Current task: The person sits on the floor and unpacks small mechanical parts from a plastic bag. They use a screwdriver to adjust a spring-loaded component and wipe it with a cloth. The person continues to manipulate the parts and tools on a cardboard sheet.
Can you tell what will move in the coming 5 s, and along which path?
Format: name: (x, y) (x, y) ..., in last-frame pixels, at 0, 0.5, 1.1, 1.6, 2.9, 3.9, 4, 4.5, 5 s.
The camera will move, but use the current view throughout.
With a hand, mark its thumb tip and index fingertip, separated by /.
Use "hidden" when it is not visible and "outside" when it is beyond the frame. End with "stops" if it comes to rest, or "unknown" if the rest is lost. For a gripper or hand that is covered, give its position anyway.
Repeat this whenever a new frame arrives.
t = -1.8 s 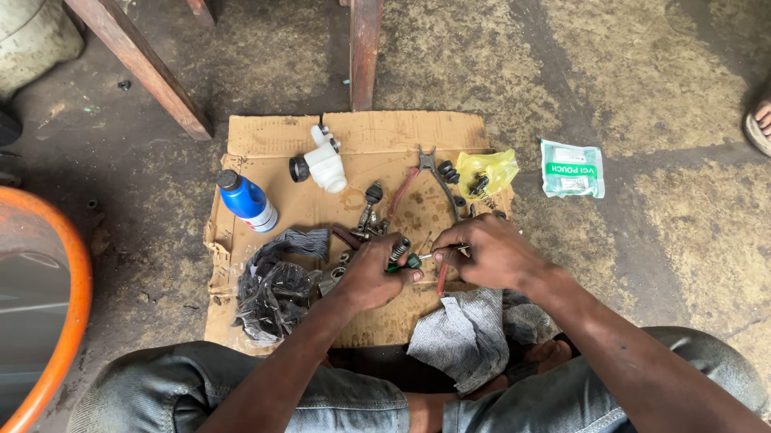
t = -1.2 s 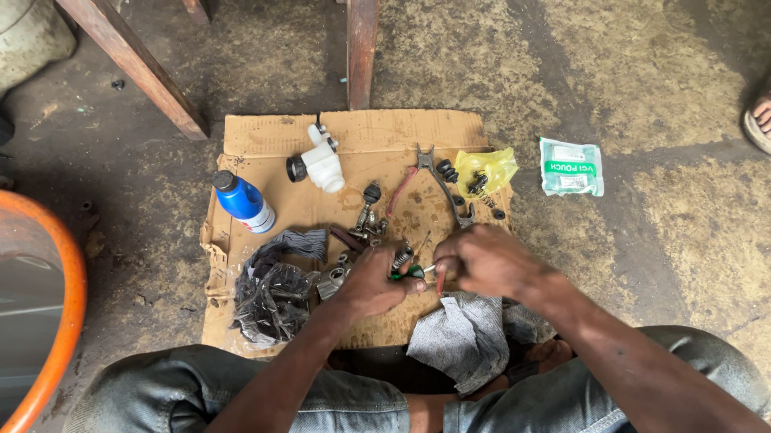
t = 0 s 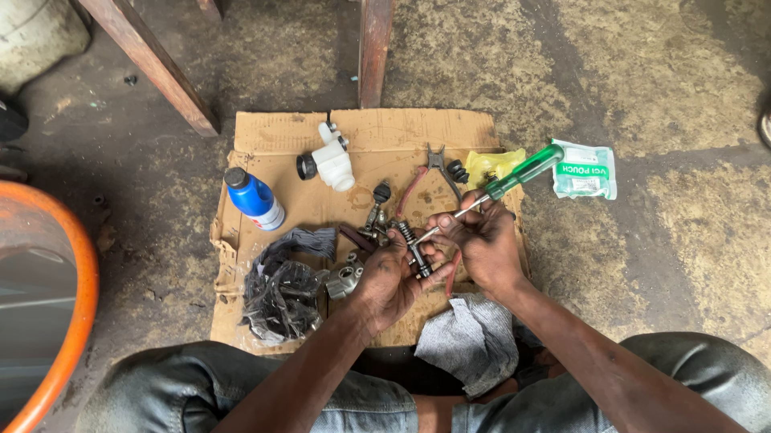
green-handled screwdriver: (492, 192) (513, 203) (502, 199) (503, 199) (510, 207) (473, 302) (459, 318) (510, 205) (495, 235)
metal piston with spring: (414, 249) (425, 242) (412, 244) (413, 244) (407, 242) (402, 239) (401, 237) (409, 241) (409, 243)
left hand: (393, 228)/(430, 238) (407, 225)/(432, 230) (384, 211)/(430, 231) (383, 213)/(428, 233) (386, 214)/(417, 237) (375, 220)/(420, 246) (373, 221)/(421, 244) (382, 212)/(422, 239) (382, 214)/(420, 244)
right hand: (445, 217)/(458, 208) (467, 209)/(478, 206) (451, 212)/(464, 216) (447, 217)/(468, 208) (442, 229)/(457, 231) (431, 265)/(428, 274) (426, 271)/(421, 276) (445, 232)/(455, 235) (445, 240)/(446, 256)

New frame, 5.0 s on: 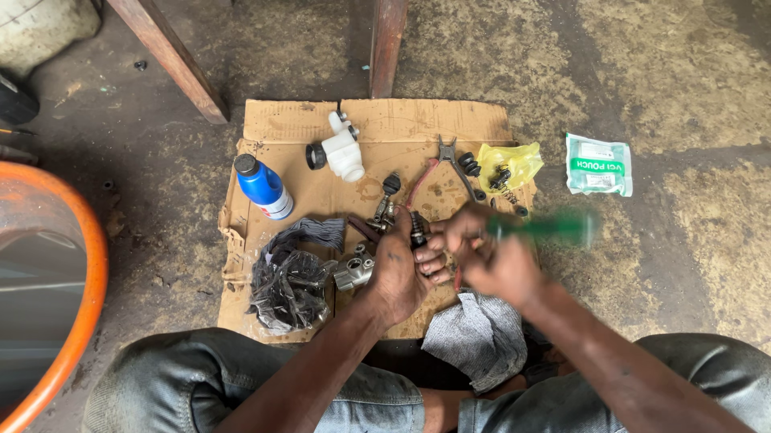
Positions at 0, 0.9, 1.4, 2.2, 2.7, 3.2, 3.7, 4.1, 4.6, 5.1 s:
green-handled screwdriver: (506, 229) (536, 194) (532, 208) (535, 200) (533, 196) (530, 214) (519, 247) (525, 220) (500, 203) (470, 216)
metal piston with spring: (418, 236) (416, 233) (418, 234) (416, 229) (417, 231) (417, 233) (418, 234) (422, 238) (407, 239) (390, 236)
left hand: (391, 205)/(429, 236) (403, 202)/(430, 223) (400, 202)/(433, 234) (401, 198)/(430, 223) (401, 200)/(441, 225) (393, 200)/(440, 232) (394, 205)/(438, 243) (398, 208)/(433, 247) (392, 199)/(418, 244) (402, 222)/(410, 230)
right hand: (454, 233)/(455, 249) (460, 216)/(472, 221) (458, 229)/(472, 235) (457, 222)/(470, 226) (455, 221)/(469, 226) (448, 231)/(469, 236) (458, 236)/(454, 253) (454, 237)/(458, 241) (472, 231)/(468, 223) (466, 251)/(450, 218)

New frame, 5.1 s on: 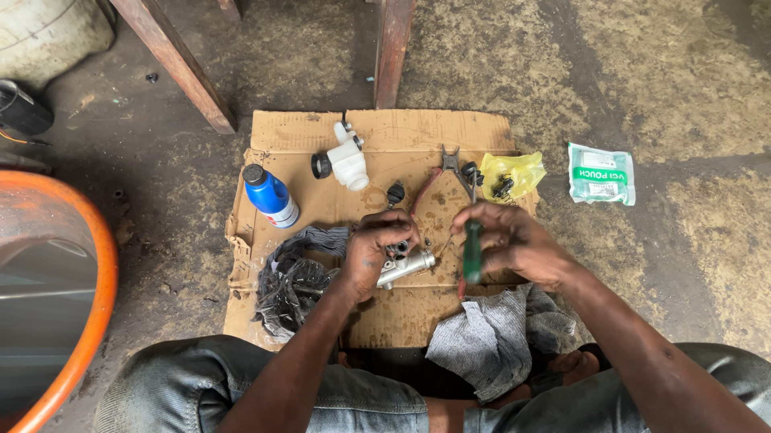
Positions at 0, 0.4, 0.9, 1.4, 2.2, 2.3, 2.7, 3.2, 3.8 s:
green-handled screwdriver: (473, 225) (476, 245) (470, 254) (456, 259) (441, 279) (435, 274) (444, 275) (444, 280) (436, 278)
metal piston with spring: (395, 244) (391, 237) (372, 234) (366, 235) (386, 246) (388, 249) (377, 232) (377, 237) (381, 244)
left hand: (407, 230)/(415, 239) (396, 220)/(390, 224) (372, 195)/(367, 209) (334, 197)/(354, 207) (352, 211)/(353, 227) (353, 216)/(354, 232) (342, 196)/(346, 217) (347, 195)/(348, 222) (343, 199)/(347, 223)
right hand: (470, 259)/(454, 227) (483, 274)/(457, 224) (493, 267)/(472, 247) (470, 267)/(455, 252) (453, 294)/(436, 276) (457, 299)/(440, 272) (453, 264)/(438, 272) (449, 266)/(426, 284) (438, 289)/(428, 277)

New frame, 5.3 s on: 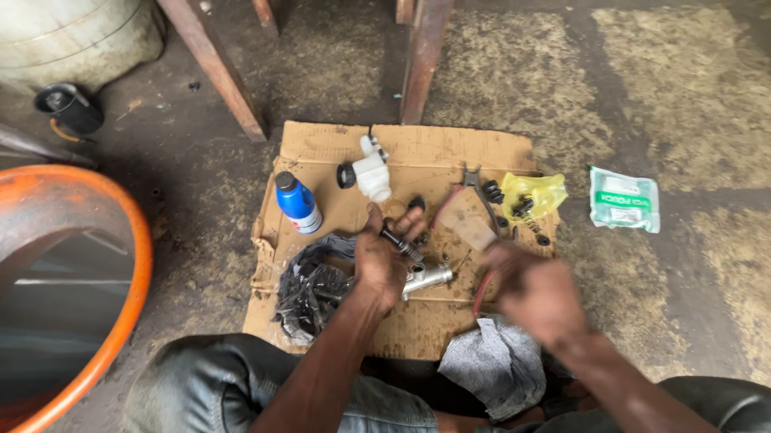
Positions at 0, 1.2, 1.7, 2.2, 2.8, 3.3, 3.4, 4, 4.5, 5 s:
green-handled screwdriver: (485, 241) hidden (530, 242) (529, 247) (507, 223) (552, 222) (529, 232) (473, 275) (495, 258) (479, 265)
metal piston with spring: (400, 243) (439, 227) (412, 231) (424, 223) (433, 244) (441, 265) (443, 258) (434, 259) (450, 268) (433, 263)
light grey cloth: (494, 367) (494, 367) (494, 367) (501, 329) (487, 323) (538, 299) (523, 301) (525, 322) (518, 327) (519, 332)
left hand: (373, 202)/(398, 218) (443, 224)/(440, 212) (388, 199)/(411, 209) (403, 209)/(422, 220) (469, 244)/(508, 245) (418, 216)/(453, 238) (420, 214)/(441, 245) (432, 233)/(434, 258) (438, 235)/(444, 241) (427, 242)/(444, 240)
right hand: (511, 270)/(493, 266) (459, 291)/(450, 242) (504, 265)/(505, 251) (501, 275)/(510, 261) (508, 239)/(508, 230) (526, 228)/(523, 220) (507, 239)/(498, 225) (462, 277)/(456, 260) (476, 265)/(468, 258) (458, 269)/(454, 255)

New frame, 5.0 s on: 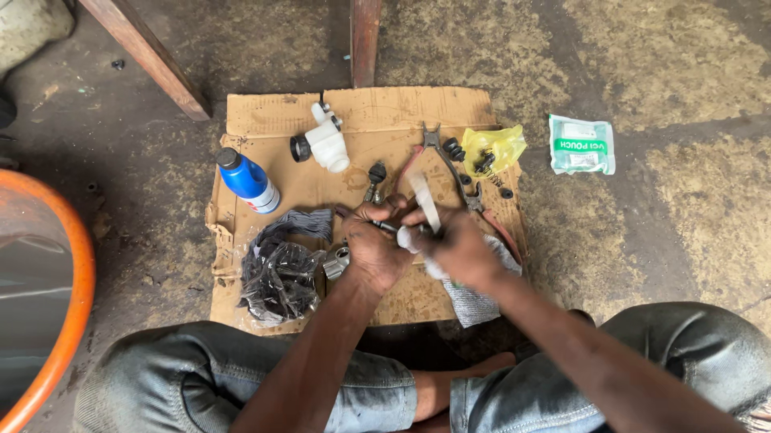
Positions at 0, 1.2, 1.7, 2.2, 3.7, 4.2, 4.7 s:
green-handled screwdriver: (436, 226) (441, 210) (442, 210) (456, 203) (460, 183) (450, 228) (462, 215)
metal piston with spring: (389, 229) (407, 206) (404, 207) (410, 221) (393, 225) (389, 229) (387, 217)
light grey cloth: (475, 286) (467, 280) (463, 280) (459, 278) (461, 291) stops
left hand: (381, 208)/(398, 204) (390, 190)/(431, 203) (384, 184)/(400, 183) (389, 186)/(393, 212) (364, 189)/(382, 211) (369, 199)/(373, 210) (368, 193)/(377, 207)
right hand: (415, 232)/(411, 219) (423, 213)/(420, 210) (431, 212)/(419, 204) (437, 217)/(443, 198) (420, 219)/(419, 208) (414, 233)/(410, 229) (415, 229)/(419, 225)

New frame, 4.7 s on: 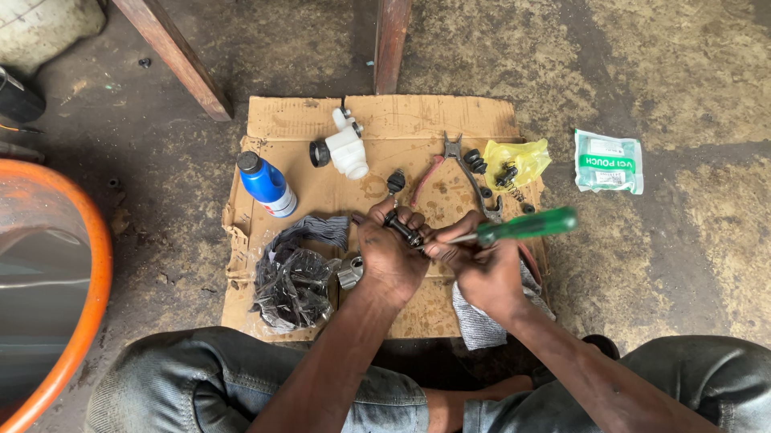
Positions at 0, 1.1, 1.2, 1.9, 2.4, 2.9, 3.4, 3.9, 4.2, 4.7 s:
green-handled screwdriver: (487, 235) (490, 238) (492, 223) (503, 206) (503, 209) (504, 213) (499, 213) (502, 206) (521, 194) (524, 191)
metal piston with spring: (407, 232) (417, 241) (415, 240) (417, 243) (417, 243) (418, 243) (422, 244) (424, 245) (434, 231) (437, 226)
left hand: (388, 206)/(397, 221) (393, 211)/(405, 226) (392, 208)/(402, 228) (396, 204)/(407, 224) (399, 204)/(409, 224) (399, 204)/(407, 222) (400, 206)/(412, 222) (403, 201)/(416, 215) (407, 199)/(430, 198) (434, 217)/(441, 217)
right hand: (437, 246)/(441, 242) (452, 245)/(443, 241) (438, 242)/(442, 235) (449, 232)/(453, 229) (447, 233)/(452, 229) (445, 236)/(450, 232) (444, 240)/(448, 234) (451, 231)/(454, 228) (466, 216)/(468, 214) (468, 214)/(470, 212)

